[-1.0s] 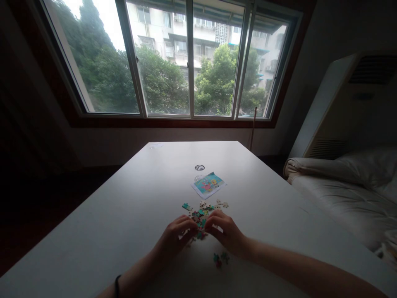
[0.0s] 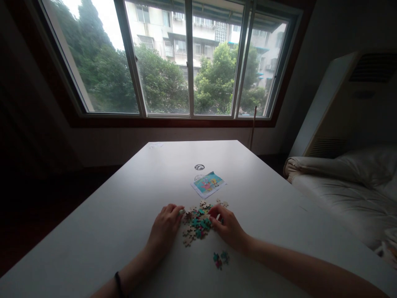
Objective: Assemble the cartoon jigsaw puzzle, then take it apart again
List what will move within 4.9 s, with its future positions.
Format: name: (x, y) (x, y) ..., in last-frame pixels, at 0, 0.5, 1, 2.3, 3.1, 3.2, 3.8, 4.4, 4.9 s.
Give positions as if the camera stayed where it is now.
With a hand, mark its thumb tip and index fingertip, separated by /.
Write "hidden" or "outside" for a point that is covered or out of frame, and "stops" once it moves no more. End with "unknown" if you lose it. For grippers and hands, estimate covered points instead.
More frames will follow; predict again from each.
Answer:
left hand: (181, 214)/(185, 209) (181, 215)/(183, 217) (181, 224)/(184, 212) (184, 222)/(188, 216) (190, 215)/(196, 208) (199, 232)/(204, 213) (192, 229)/(198, 228) (182, 208)/(179, 210) (170, 201)/(178, 204)
right hand: (211, 219)/(209, 217) (211, 219)/(209, 218) (211, 218)/(208, 218) (212, 218)/(210, 218) (214, 217)/(212, 216) (215, 217)/(212, 208) (208, 237)/(200, 215) (209, 226)/(202, 220) (214, 221)/(203, 216)

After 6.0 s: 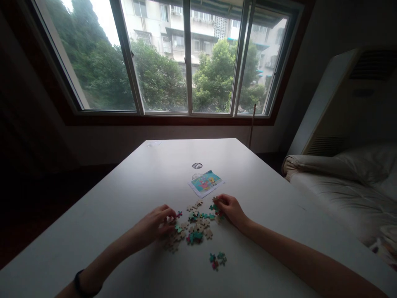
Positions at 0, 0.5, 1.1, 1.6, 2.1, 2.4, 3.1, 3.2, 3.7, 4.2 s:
left hand: (176, 226)/(177, 221) (169, 222)/(173, 222) (176, 217)/(180, 218) (175, 213)/(176, 215) (175, 209)/(178, 209) (174, 205)/(178, 210) (177, 213)/(182, 205) (179, 220)/(184, 206) (185, 231)/(191, 229) (181, 225)/(187, 224)
right hand: (214, 201)/(214, 203) (221, 194)/(212, 196) (219, 195)/(210, 198) (218, 196)/(209, 199) (216, 197)/(209, 199) (216, 197)/(209, 199) (216, 197)/(209, 199) (216, 197)/(209, 199) (202, 247)/(189, 230) (205, 225)/(199, 226)

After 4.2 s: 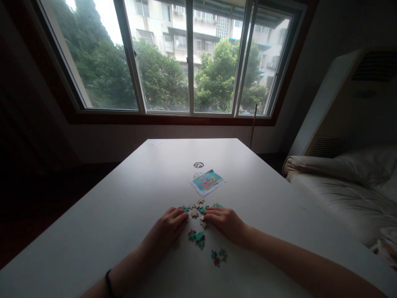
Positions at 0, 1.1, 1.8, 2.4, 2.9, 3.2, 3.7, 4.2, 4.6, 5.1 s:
left hand: (186, 220)/(191, 219) (187, 210)/(188, 211) (174, 249)/(185, 205) (181, 214)/(186, 202) (170, 198)/(174, 193) (174, 206)/(178, 198) (190, 241)/(196, 210) (190, 230)/(195, 225) (187, 226)/(189, 223) (176, 210)/(176, 208)
right hand: (209, 221)/(203, 221) (216, 202)/(214, 200) (219, 261)/(199, 212) (210, 239)/(203, 207) (210, 239)/(201, 206) (212, 204)/(209, 193) (211, 228)/(203, 202) (206, 223)/(198, 214) (207, 225)/(207, 218) (206, 222)/(209, 220)

